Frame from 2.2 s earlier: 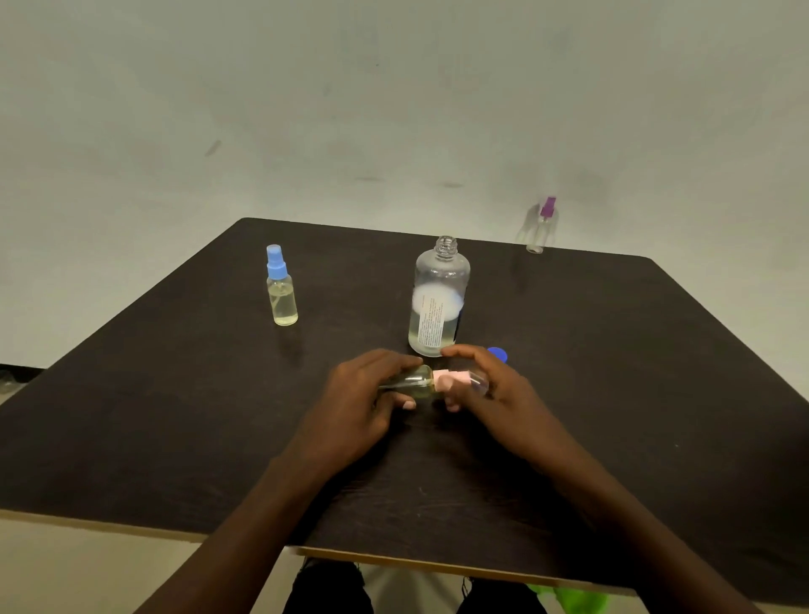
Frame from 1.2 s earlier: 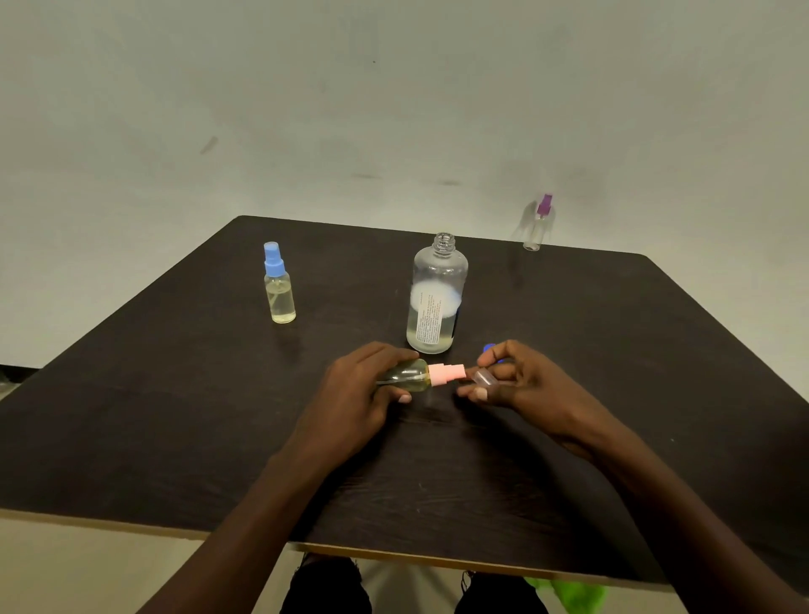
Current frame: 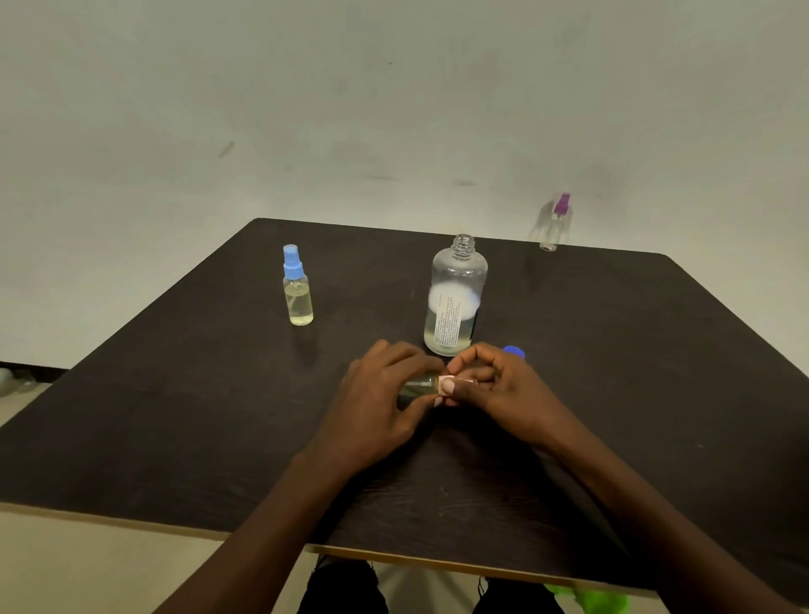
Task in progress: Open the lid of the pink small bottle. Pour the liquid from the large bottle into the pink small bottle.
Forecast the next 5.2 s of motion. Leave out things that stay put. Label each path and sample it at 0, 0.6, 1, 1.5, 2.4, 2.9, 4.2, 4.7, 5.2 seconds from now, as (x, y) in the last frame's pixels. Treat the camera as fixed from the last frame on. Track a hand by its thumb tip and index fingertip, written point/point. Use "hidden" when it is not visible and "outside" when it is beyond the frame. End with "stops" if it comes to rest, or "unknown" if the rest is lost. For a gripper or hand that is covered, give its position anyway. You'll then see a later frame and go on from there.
small yellowish bottle: (416, 387) (417, 380) (418, 376) (408, 367) (399, 356) (387, 357) (396, 355) stops
pink spray top with tube: (453, 385) (452, 377) (470, 376) (588, 355) (552, 372) (539, 374) (525, 383) stops
left hand: (437, 395)/(441, 363) (436, 393)/(439, 361) (439, 391)/(438, 360) (440, 381)/(424, 347) (427, 366)/(408, 333) (401, 343)/(398, 312) (412, 353)/(395, 324) stops
right hand: (444, 384)/(446, 374) (443, 368)/(436, 378) (456, 392)/(454, 365) (572, 361)/(577, 344) (533, 372)/(555, 338) (525, 368)/(552, 337) (432, 327)/(423, 270) (434, 328)/(419, 265) (436, 316)/(417, 264)

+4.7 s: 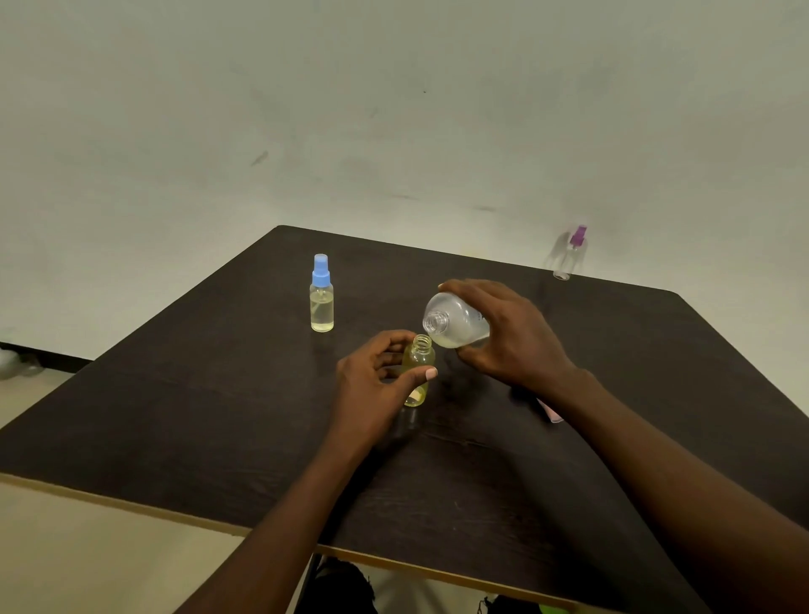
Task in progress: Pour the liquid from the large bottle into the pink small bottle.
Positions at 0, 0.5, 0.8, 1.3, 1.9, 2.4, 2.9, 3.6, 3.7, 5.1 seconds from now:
large clear bottle with label: (463, 319) (466, 313) (467, 312) (468, 308) (470, 303) (472, 299) stops
right hand: (454, 348)/(445, 286) (457, 336)/(442, 284) (458, 333)/(442, 285) (463, 330)/(444, 281) (463, 323)/(447, 277) (463, 320)/(447, 272) (466, 316)/(450, 272) stops

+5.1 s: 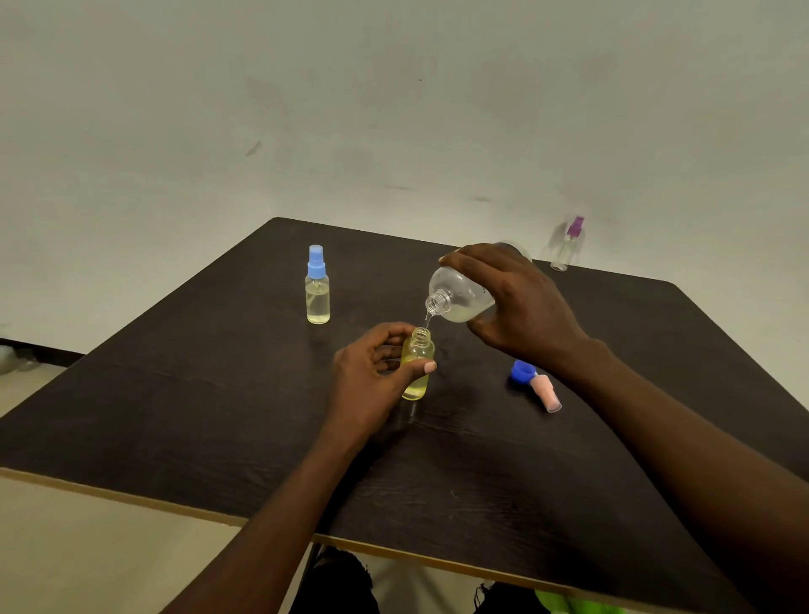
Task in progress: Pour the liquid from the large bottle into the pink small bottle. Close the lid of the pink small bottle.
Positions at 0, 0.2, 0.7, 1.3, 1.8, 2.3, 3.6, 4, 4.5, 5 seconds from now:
pink spray top with tube: (546, 392) (546, 392) (546, 392) (546, 392) (546, 392) (546, 392) (577, 343) (514, 305) (464, 303) (428, 327)
right hand: (468, 308)/(446, 263) (469, 308)/(447, 263) (468, 306)/(448, 263) (466, 307)/(447, 262) (460, 311)/(461, 250) (461, 296)/(472, 270) (564, 357)/(572, 339) (517, 304)/(502, 289) (475, 296)/(460, 283) (432, 323)/(418, 316)

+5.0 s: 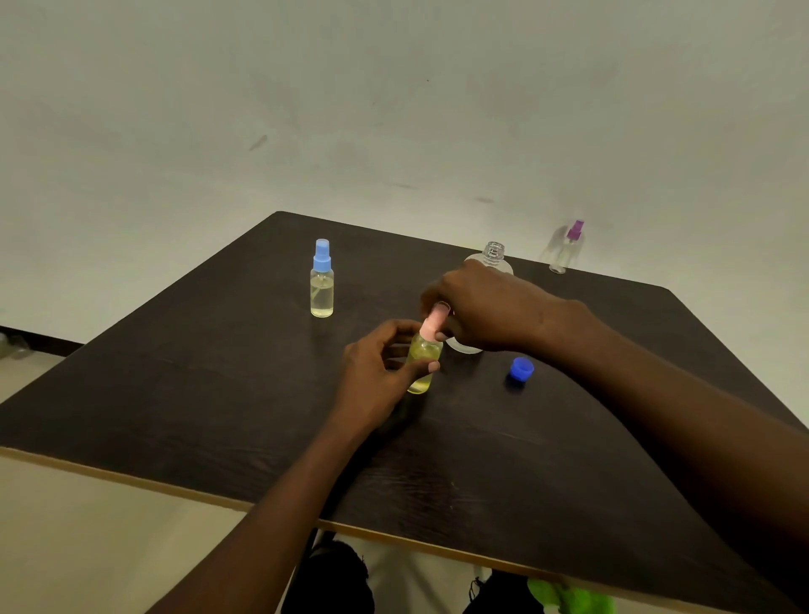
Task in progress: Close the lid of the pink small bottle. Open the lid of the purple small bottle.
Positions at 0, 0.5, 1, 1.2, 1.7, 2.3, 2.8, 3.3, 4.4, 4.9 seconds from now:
small yellowish bottle: (423, 365) (422, 365) (423, 368) (424, 365) (424, 366) (420, 369) (422, 366) (335, 317) (313, 312) (313, 312)
pink spray top with tube: (434, 322) (431, 325) (432, 333) (434, 322) (435, 320) (429, 325) (433, 320) (341, 274) (317, 271) (317, 271)
left hand: (434, 365)/(423, 328) (431, 363)/(424, 326) (433, 367)/(424, 329) (434, 363)/(426, 331) (430, 365)/(422, 335) (431, 368)/(421, 345) (437, 367)/(420, 336) (341, 314)/(333, 283) (400, 268)/(397, 235) (456, 253)/(450, 229)
right hand: (437, 318)/(422, 312) (411, 320)/(421, 305) (401, 316)/(452, 326) (423, 332)/(412, 304) (408, 320)/(437, 324) (417, 332)/(426, 320) (409, 320)/(425, 316) (342, 281)/(346, 272) (474, 186)/(464, 176) (579, 284)/(575, 278)

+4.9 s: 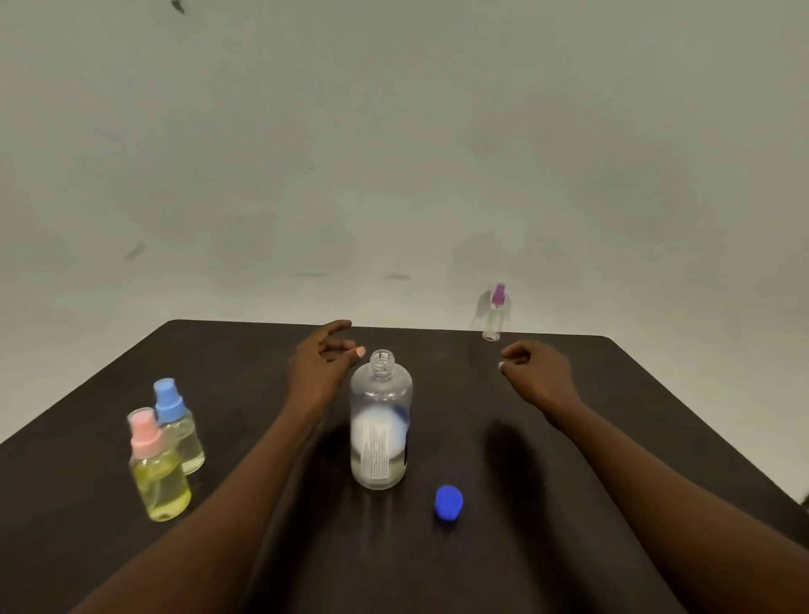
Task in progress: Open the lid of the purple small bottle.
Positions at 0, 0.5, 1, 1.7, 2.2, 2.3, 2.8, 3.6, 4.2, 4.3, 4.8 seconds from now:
small clear bottle: (494, 323) (493, 318) (486, 325) (356, 287) (299, 464) (298, 488) (328, 508) (336, 519) (331, 511) (335, 510) (337, 516)
purple spray top with tube: (498, 295) (498, 292) (493, 296) (370, 235) (331, 428) (342, 460) (362, 526) (373, 532) (370, 524) (375, 527) (379, 533)
left hand: (359, 353)/(350, 325) (399, 330)/(387, 302) (386, 334)/(375, 313) (341, 285)/(327, 253) (328, 483)/(316, 426) (328, 513)/(321, 457) (343, 527)/(347, 472) (337, 534)/(351, 493) (331, 525)/(347, 486) (336, 526)/(350, 483) (337, 535)/(352, 487)
right hand: (506, 364)/(502, 356) (488, 317)/(507, 290) (483, 306)/(495, 305) (345, 259)/(366, 252) (302, 429)/(322, 432) (316, 458)/(331, 465) (365, 470)/(362, 478) (367, 504)/(371, 526) (364, 518)/(359, 499) (357, 523)/(359, 479) (368, 528)/(371, 483)

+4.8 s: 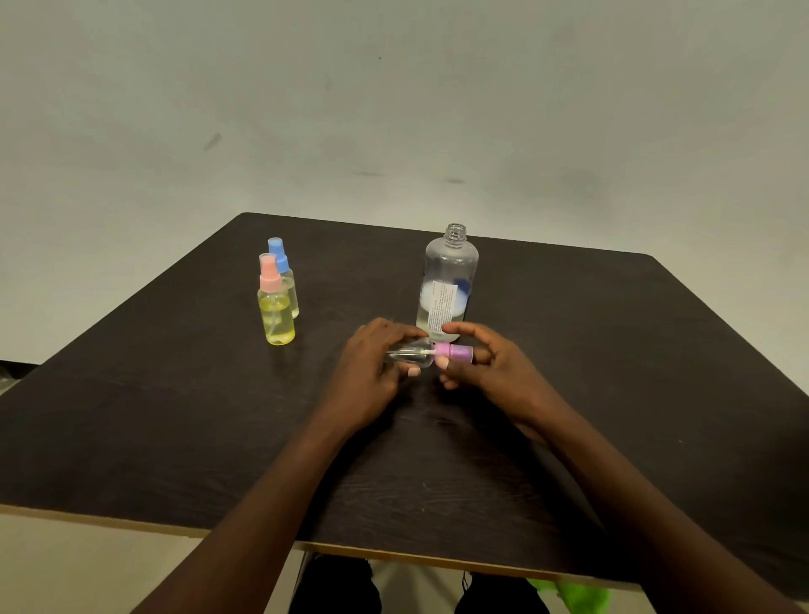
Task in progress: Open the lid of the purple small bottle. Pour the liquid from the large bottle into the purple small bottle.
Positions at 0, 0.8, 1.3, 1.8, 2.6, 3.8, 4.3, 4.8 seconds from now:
small clear bottle: (411, 353) (412, 353) (411, 349) (410, 345) (381, 318) (396, 338) stops
purple spray top with tube: (454, 353) (459, 352) (541, 349) (535, 365) (524, 368) stops
left hand: (410, 368)/(423, 334) (412, 368)/(425, 334) (411, 365)/(420, 330) (412, 360)/(420, 326) (399, 328)/(384, 300) (410, 349)/(397, 312) stops
right hand: (438, 359)/(439, 332) (442, 354)/(436, 341) (527, 352)/(518, 337) (519, 365)/(526, 343) (495, 344)/(537, 294) (446, 307)/(434, 243) (453, 306)/(427, 248) (456, 298)/(426, 246)

